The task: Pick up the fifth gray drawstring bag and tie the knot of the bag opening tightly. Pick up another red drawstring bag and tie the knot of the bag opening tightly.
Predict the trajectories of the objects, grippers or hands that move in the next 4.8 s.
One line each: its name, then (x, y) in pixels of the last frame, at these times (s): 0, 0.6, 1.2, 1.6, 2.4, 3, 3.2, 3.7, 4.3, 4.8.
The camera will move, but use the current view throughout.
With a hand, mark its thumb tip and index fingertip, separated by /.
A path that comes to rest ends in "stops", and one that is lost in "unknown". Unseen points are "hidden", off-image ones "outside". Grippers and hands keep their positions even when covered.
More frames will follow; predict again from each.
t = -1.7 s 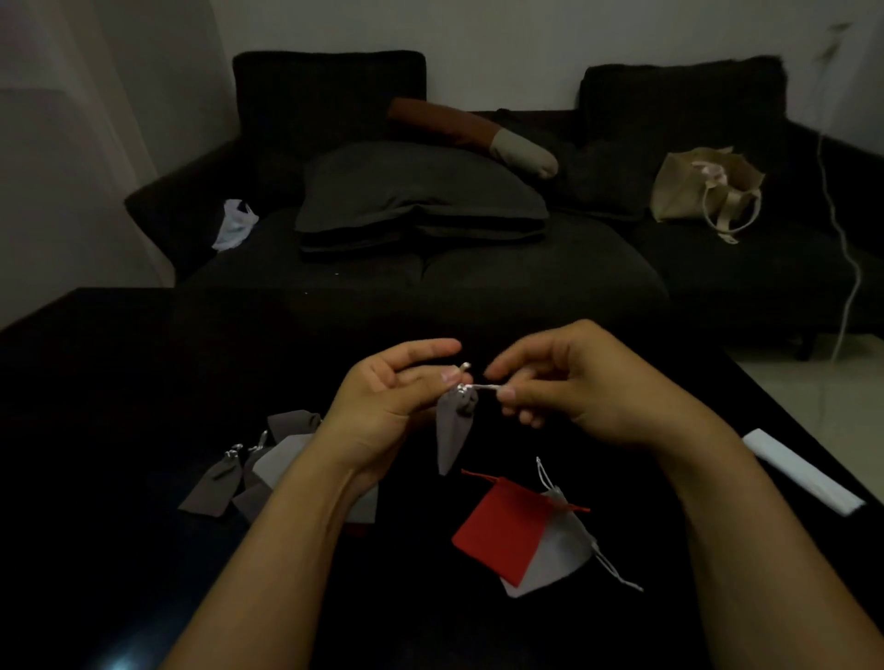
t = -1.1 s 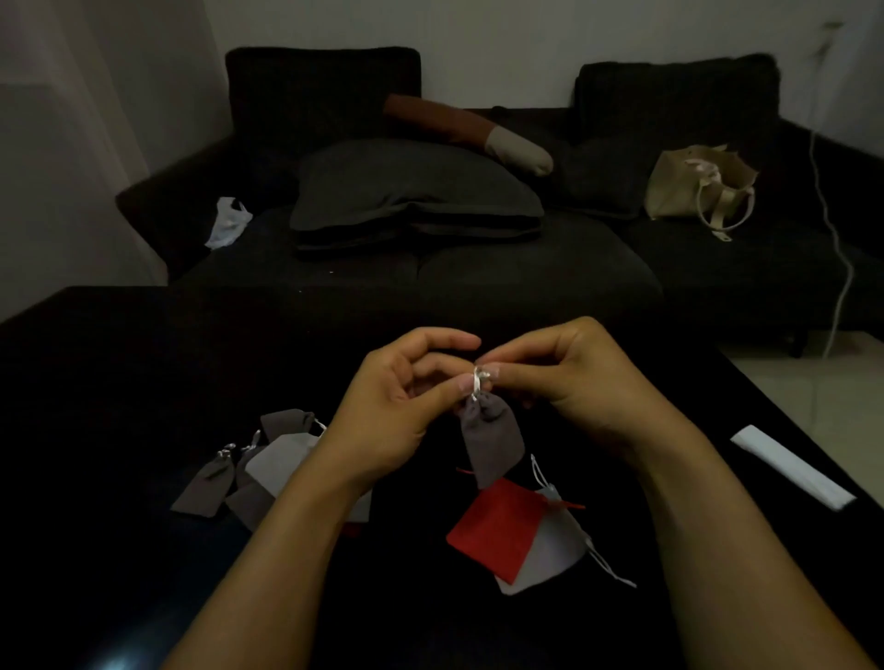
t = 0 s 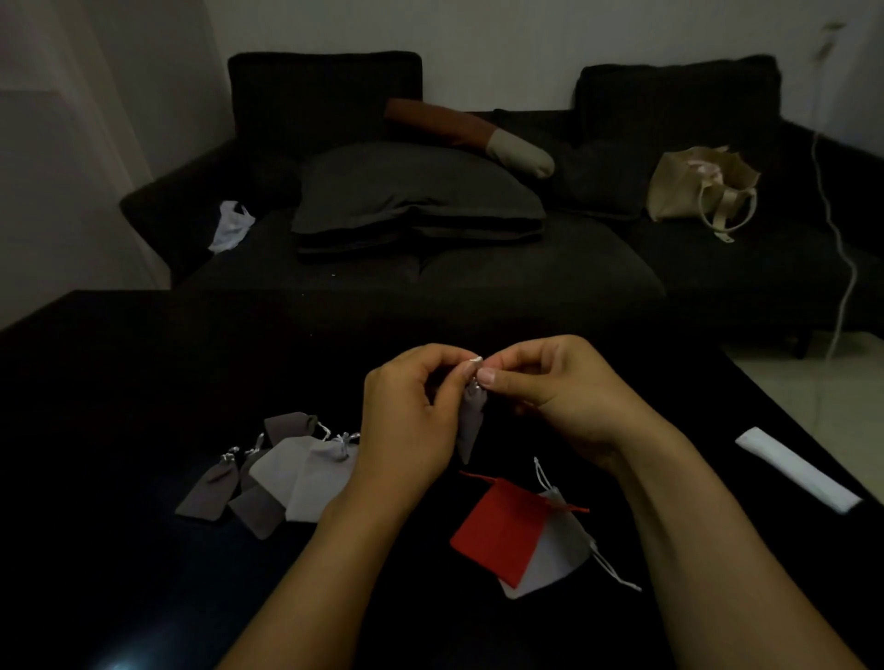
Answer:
small dark gray drawstring bag: (471, 420) (469, 424) (470, 429) (474, 428) (467, 421) (466, 416) (453, 411) (351, 418) hidden hidden
red drawstring bag: (503, 529) (503, 529) (503, 529) (503, 529) (503, 529) (503, 529) (503, 529) (503, 531) (464, 438) (456, 410)
left hand: (466, 362)/(481, 354) (466, 365)/(466, 349) (470, 369)/(471, 357) (471, 373)/(480, 359) (461, 373)/(466, 386) (456, 368)/(468, 370) (440, 364)/(451, 369) (359, 431)/(345, 394) (464, 364)/(470, 385) (417, 347)/(440, 383)
right hand: (479, 378)/(473, 378) (480, 368)/(464, 382) (467, 356)/(462, 390) (473, 357)/(472, 378) (481, 363)/(483, 378) (479, 352)/(473, 375) (475, 356)/(467, 377) (478, 483)/(502, 461) (465, 387)/(461, 377) (488, 360)/(495, 388)

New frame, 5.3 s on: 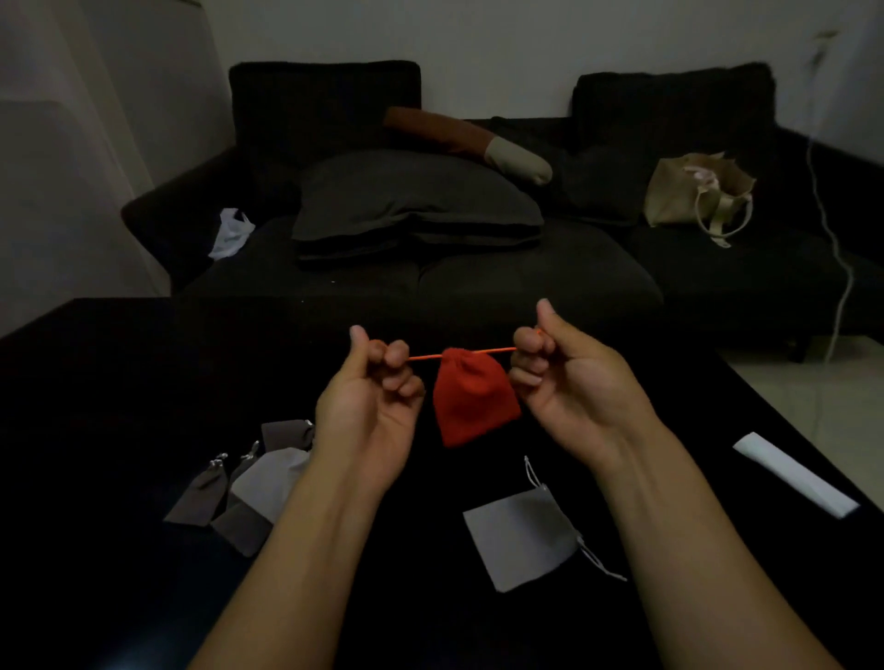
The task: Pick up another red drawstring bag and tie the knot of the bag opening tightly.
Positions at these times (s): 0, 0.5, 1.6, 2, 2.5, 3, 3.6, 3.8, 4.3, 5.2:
red drawstring bag: (474, 397) (468, 408) (462, 409) (467, 424) (470, 416) (462, 434) (445, 469) (452, 490) (455, 496) (454, 456)
left hand: (366, 323)/(381, 350) (377, 319)/(399, 354) (404, 341)/(418, 332) (420, 351)/(441, 345) (436, 346)/(462, 349) (424, 338)/(448, 354) (453, 363)/(481, 384) (471, 379)/(491, 425) (483, 397)/(485, 418) (464, 371)/(468, 385)
right hand: (535, 302)/(546, 334) (515, 310)/(531, 351) (495, 328)/(486, 322) (496, 327)/(481, 322) (504, 321)/(492, 316) (488, 330)/(476, 334) (483, 341)/(473, 344) (476, 361)/(464, 361) (469, 373)/(464, 385) (465, 402)/(458, 395)

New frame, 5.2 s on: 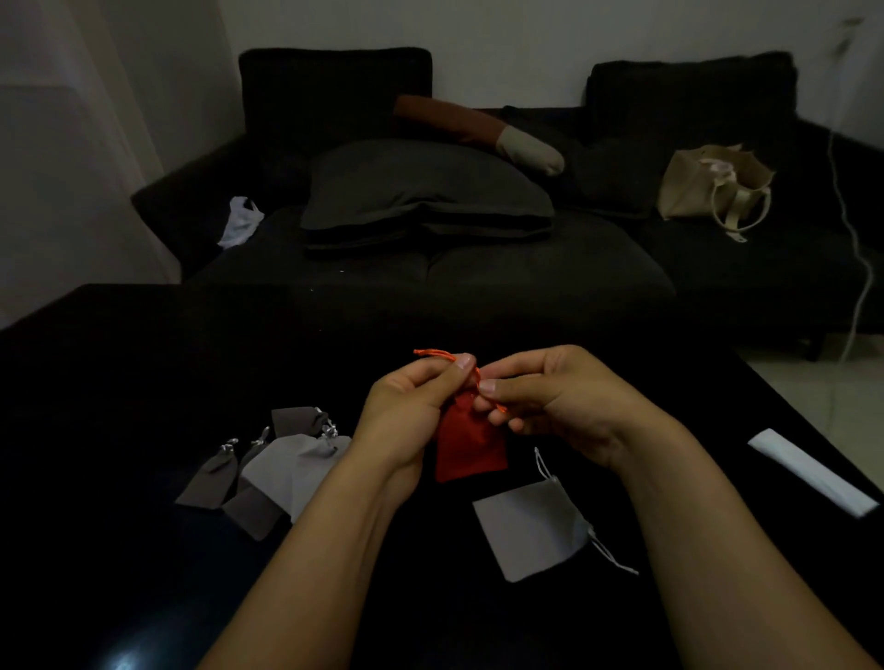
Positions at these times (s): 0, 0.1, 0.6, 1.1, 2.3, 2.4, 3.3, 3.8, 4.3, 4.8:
red drawstring bag: (470, 442) (466, 444) (477, 438) (487, 425) (488, 430) (469, 413) (502, 408) (499, 421) (506, 417) (501, 433)
left hand: (477, 359)/(482, 374) (479, 361)/(482, 366) (492, 370)/(490, 357) (471, 363)/(469, 348) (463, 360)/(466, 341) (458, 362)/(461, 346) (436, 311)/(449, 334) (447, 325)/(460, 358) (460, 371)/(470, 358) (469, 422)/(473, 423)
right hand: (478, 390)/(470, 383) (475, 393)/(470, 386) (491, 393)/(491, 390) (490, 384)/(495, 379) (502, 343)/(487, 339) (510, 349)/(492, 341) (513, 304)/(517, 334) (497, 318)/(508, 345) (489, 321)/(502, 344) (478, 429)/(480, 403)

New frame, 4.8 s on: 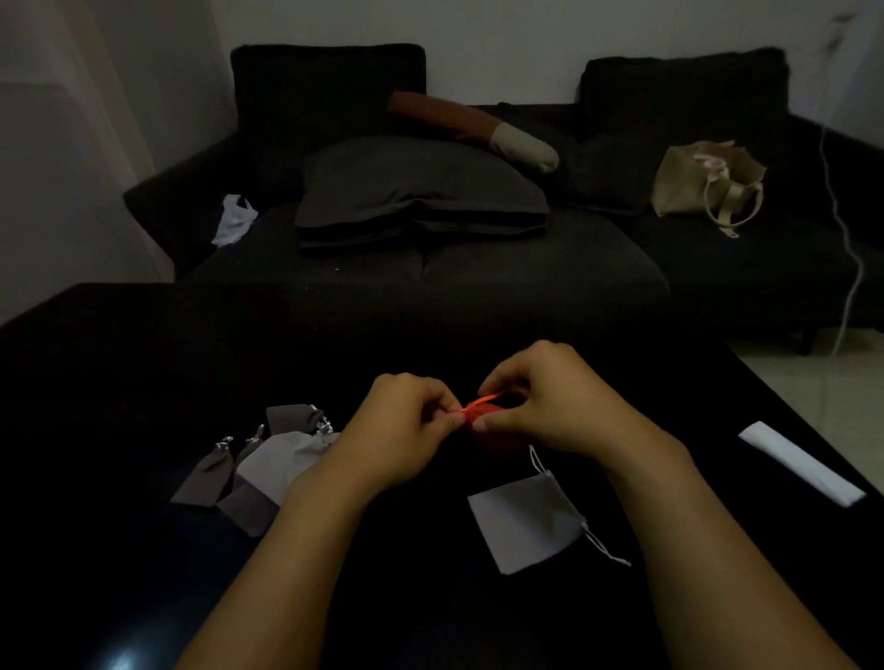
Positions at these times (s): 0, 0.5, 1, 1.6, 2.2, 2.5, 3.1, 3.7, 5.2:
red drawstring bag: (495, 428) (455, 418) (461, 427) (456, 443) (445, 439) (457, 441) (474, 470) (492, 415) (494, 417)
left hand: (463, 417)/(467, 418) (454, 369)/(463, 390) (465, 357)/(474, 358) (451, 375)/(465, 381) (453, 380)/(464, 366) (456, 374)/(461, 367) (478, 414)/(476, 369) (469, 358)/(474, 331) (470, 355)/(472, 342)
right hand: (471, 424)/(473, 398) (472, 397)/(475, 404) (473, 371)/(471, 386) (455, 384)/(450, 374) (469, 371)/(473, 376) (477, 372)/(471, 365) (468, 393)/(462, 386) (484, 359)/(475, 350) (485, 362)/(464, 363)

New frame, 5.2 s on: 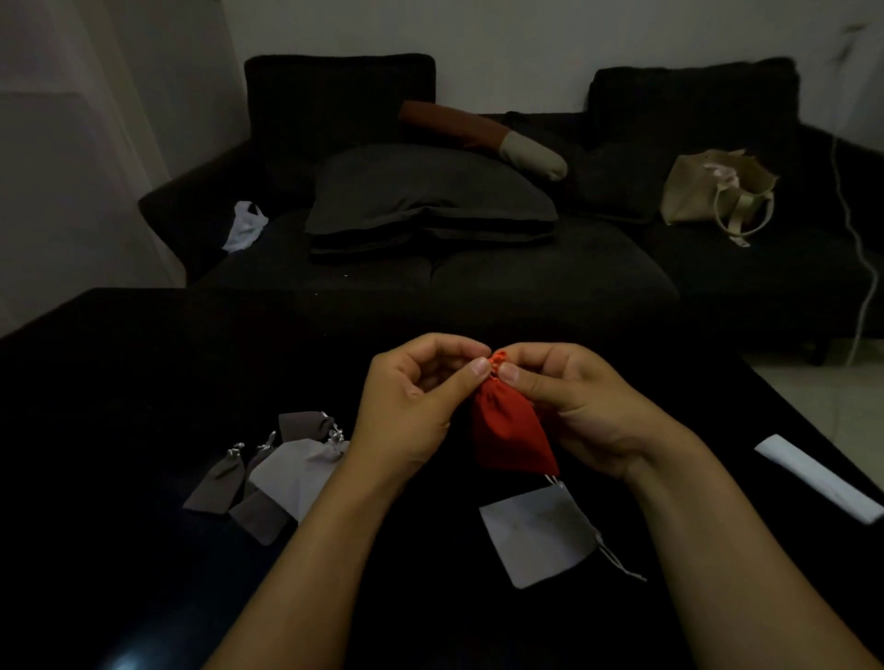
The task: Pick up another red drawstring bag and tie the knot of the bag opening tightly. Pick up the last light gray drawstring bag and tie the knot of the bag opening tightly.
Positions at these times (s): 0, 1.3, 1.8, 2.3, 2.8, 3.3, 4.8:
red drawstring bag: (510, 428) (522, 445) (526, 415) (513, 416) (478, 409) (401, 433) (430, 484)
light gray drawstring bag: (537, 535) (537, 535) (537, 535) (537, 535) (537, 535) (537, 535) (485, 414)
left hand: (485, 365)/(488, 352) (495, 376)/(501, 372) (476, 366)/(483, 374) (482, 364)/(495, 356) (460, 359)/(469, 353) (407, 430)/(402, 421) (427, 351)/(419, 327)
right hand: (500, 373)/(479, 373) (490, 359)/(485, 379) (501, 353)/(508, 377) (505, 344)/(513, 371) (505, 340)/(512, 372) (516, 452)/(558, 455) (529, 367)/(510, 370)

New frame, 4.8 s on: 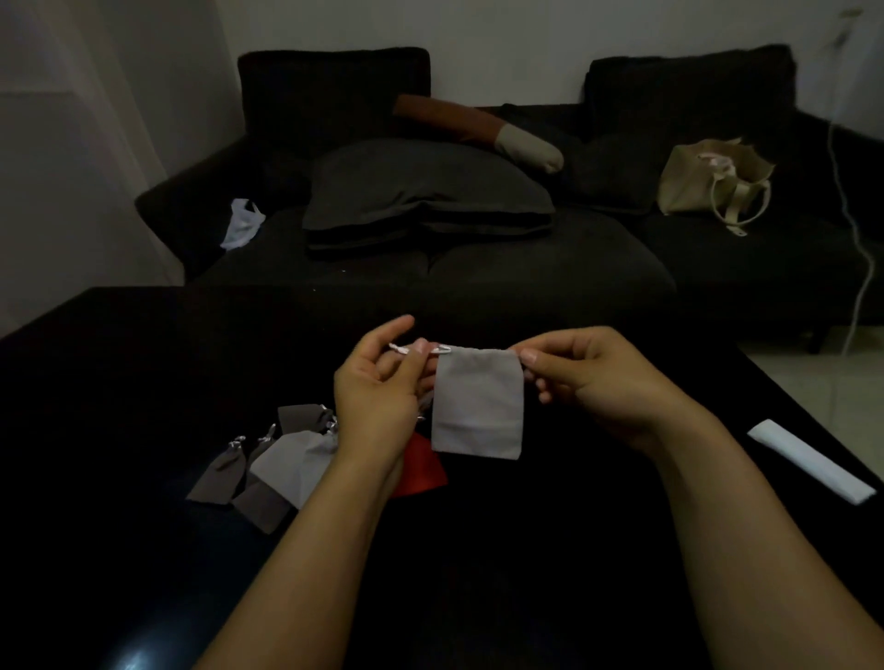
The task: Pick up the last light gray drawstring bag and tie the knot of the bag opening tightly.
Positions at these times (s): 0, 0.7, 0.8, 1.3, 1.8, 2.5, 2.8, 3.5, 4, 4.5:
light gray drawstring bag: (478, 402) (484, 374) (482, 373) (471, 403) (460, 396) (472, 405) (462, 468) (471, 469) (476, 453) (458, 458)
left hand: (421, 342)/(413, 319) (399, 341)/(424, 341) (400, 342)/(425, 341) (369, 345)/(387, 346) (357, 337)/(377, 337) (417, 309)/(453, 331) (459, 329)/(476, 363) (479, 347)/(495, 376) (459, 344)/(473, 334) (452, 334)/(470, 325)
right hand: (522, 356)/(503, 360) (523, 333)/(513, 321) (525, 322)/(514, 317) (538, 329)/(532, 326) (534, 330)/(524, 325) (513, 314)/(502, 319) (476, 349)/(460, 340) (493, 361)/(476, 343) (468, 383)/(464, 378) (483, 330)/(469, 366)

